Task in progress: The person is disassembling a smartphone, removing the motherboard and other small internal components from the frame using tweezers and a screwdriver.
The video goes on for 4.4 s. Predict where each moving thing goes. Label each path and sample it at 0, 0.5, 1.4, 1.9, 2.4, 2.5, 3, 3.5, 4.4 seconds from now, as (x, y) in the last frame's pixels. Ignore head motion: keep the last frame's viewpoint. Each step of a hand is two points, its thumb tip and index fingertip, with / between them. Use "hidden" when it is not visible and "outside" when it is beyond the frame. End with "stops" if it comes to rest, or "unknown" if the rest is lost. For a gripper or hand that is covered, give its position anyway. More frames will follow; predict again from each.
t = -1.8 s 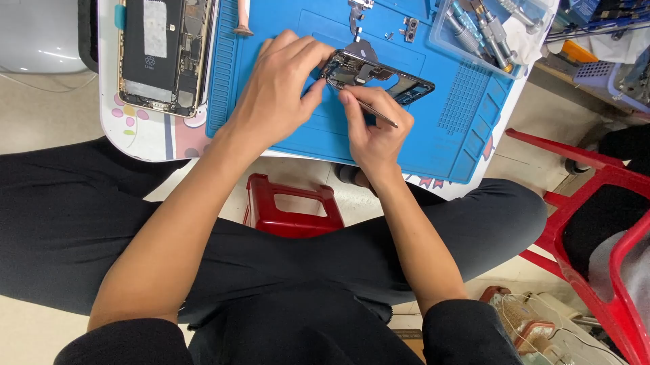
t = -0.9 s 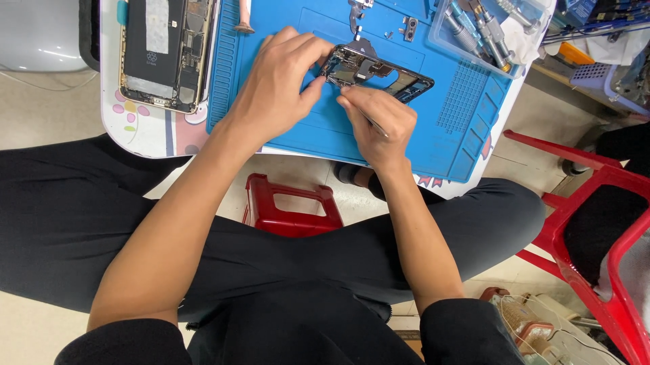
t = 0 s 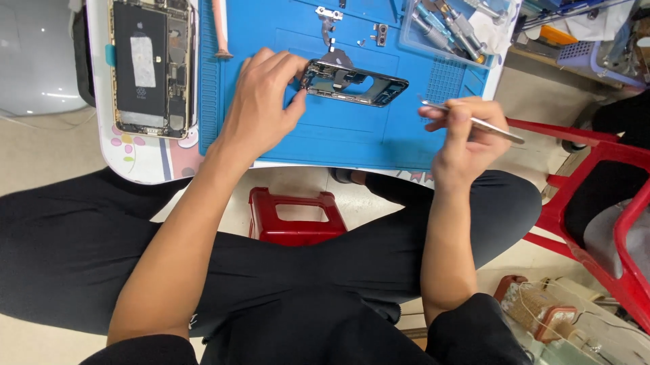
metal tweezers: (475, 122) (501, 87) (491, 101) (432, 124) (424, 108) stops
silver precision screwdriver: (460, 27) (460, 27) (460, 27) (460, 27) (458, 22) (459, 22) (461, 22) (483, 7) (509, 14)
left hand: (301, 89)/(302, 82) (310, 91)/(304, 77) (309, 90)/(304, 76) (304, 91)/(302, 77) (310, 91)/(302, 80) (310, 90)/(303, 78) (312, 97)/(310, 79) (311, 95)/(314, 74) (314, 102)/(319, 47)
right hand: (461, 106)/(452, 106) (462, 75)/(454, 80) (454, 99)/(454, 100) (447, 128)/(424, 116) (463, 27)/(472, 20) (464, 26)/(472, 15) (474, 28)/(477, 24) (498, 2)/(499, 6) outside/(532, 11)

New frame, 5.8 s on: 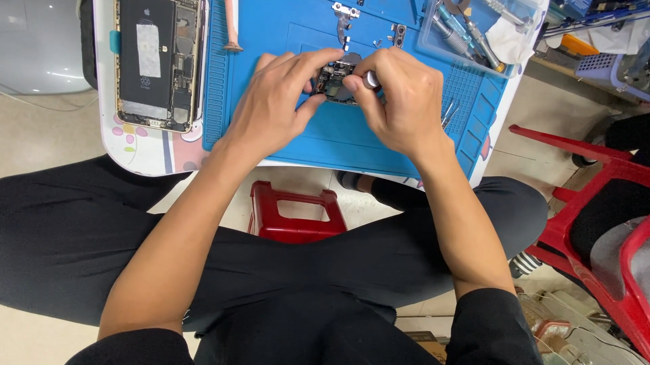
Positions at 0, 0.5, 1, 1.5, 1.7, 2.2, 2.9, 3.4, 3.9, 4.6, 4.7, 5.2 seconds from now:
black smartphone frame: (350, 82) (350, 81) (349, 82) (349, 82) (349, 82) (333, 83) stops
silver precision screwdriver: (368, 80) (367, 78) (366, 78) (367, 76) (368, 76) (337, 62) hidden hidden hidden hidden hidden hidden
left hand: (322, 98)/(338, 55) (321, 98)/(337, 55) (321, 98)/(337, 55) (322, 98)/(337, 55) (323, 97)/(338, 54) (323, 98)/(336, 53) (324, 100)/(334, 62) (323, 101)/(337, 63) (322, 99)/(337, 60) (322, 99)/(331, 70) (324, 98)/(332, 68) (324, 98)/(337, 58)
right hand: (350, 73)/(363, 81) (349, 72)/(362, 79) (348, 72)/(361, 79) (350, 70)/(362, 79) (349, 70)/(362, 77) (345, 52)/(337, 44) (347, 51)/(345, 50) (346, 51)/(342, 48) (352, 56)/(341, 48) (351, 62)/(339, 54) (352, 60)/(338, 49) (349, 69)/(339, 54)

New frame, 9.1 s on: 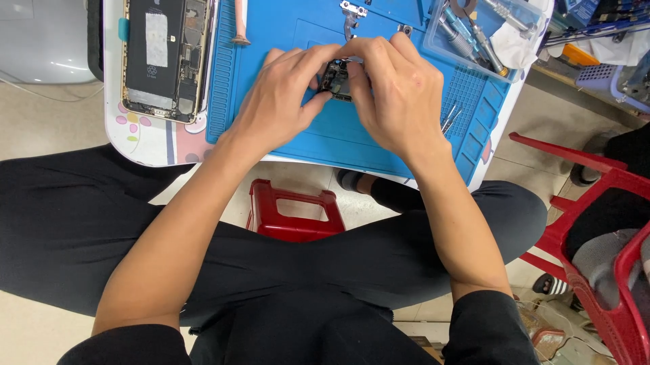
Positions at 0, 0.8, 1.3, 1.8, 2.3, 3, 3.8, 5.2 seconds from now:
black smartphone frame: (340, 80) (345, 79) (344, 80) (357, 83) (375, 87) (379, 82) stops
metal tweezers: (449, 119) (449, 119) (449, 119) (449, 119) (449, 119) (449, 119) (452, 136) (386, 122)
silver precision screwdriver: (353, 61) (358, 61) (356, 62) (361, 86) (407, 114) (504, 34) (493, 32) (493, 32)
left hand: (327, 97)/(343, 52) (328, 96)/(343, 56) (327, 96)/(342, 56) (328, 96)/(344, 57) (330, 95)/(347, 52) (331, 92)/(348, 46) (332, 90)/(354, 45) (334, 90)/(350, 52)
right hand: (366, 57)/(347, 55) (370, 58)/(353, 57) (369, 59)/(351, 58) (381, 65)/(361, 63) (433, 107)/(422, 99) (517, 41)/(518, 29) (460, 130)/(451, 124) (366, 119)/(370, 113)

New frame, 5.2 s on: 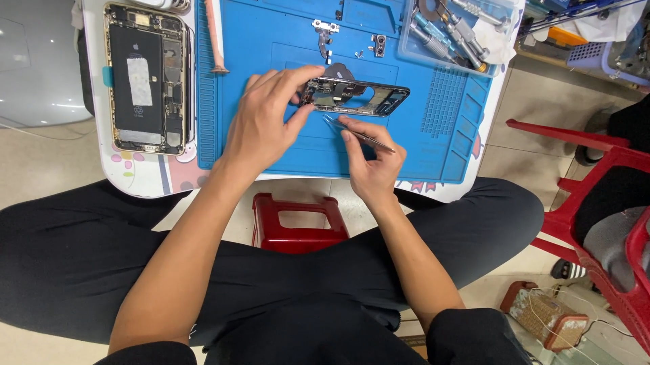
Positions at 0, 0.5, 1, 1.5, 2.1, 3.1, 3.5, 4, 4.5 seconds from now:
metal tweezers: (361, 135) (358, 138) (362, 139) (492, 117) (476, 111) (488, 108) (480, 106) (451, 107) (428, 115)
left hand: (312, 107)/(321, 72) (312, 107)/(320, 72) (310, 107)/(319, 71) (311, 107)/(321, 60) (313, 112)/(321, 63) (313, 114)/(324, 85) stops
right hand: (346, 131)/(348, 126) (343, 133)/(343, 124) (346, 135)/(346, 126) (478, 106)/(480, 99) (458, 101)/(457, 97) (464, 96)/(465, 92) (461, 100)/(461, 95) (433, 99)/(439, 89) (404, 104)/(407, 97)

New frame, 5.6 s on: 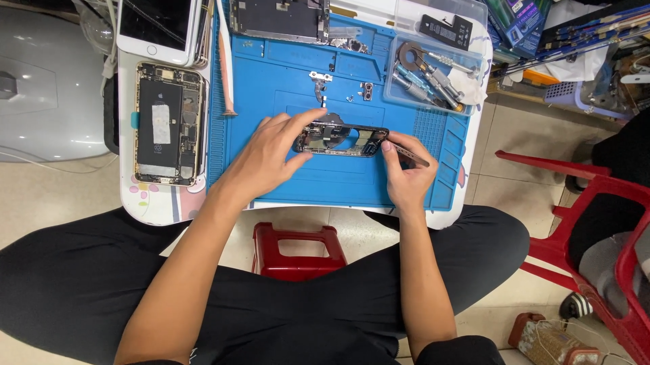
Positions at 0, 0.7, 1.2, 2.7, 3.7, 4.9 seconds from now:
black smartphone frame: (340, 140) (342, 136) (341, 136) (343, 137) (340, 142) (348, 152)
metal tweezers: (404, 152) (420, 151) (398, 144) (401, 146) (395, 138) (398, 147)
left hand: (305, 159)/(321, 115) (307, 151)/(320, 110) (303, 149)/(320, 113) (308, 157)/(321, 115) (308, 168)/(321, 126) (316, 167)/(332, 128)
right hand: (385, 141)/(387, 135) (414, 146)/(404, 139) (385, 155)/(388, 139) outside (394, 149)/(403, 148) (398, 164)/(405, 158)

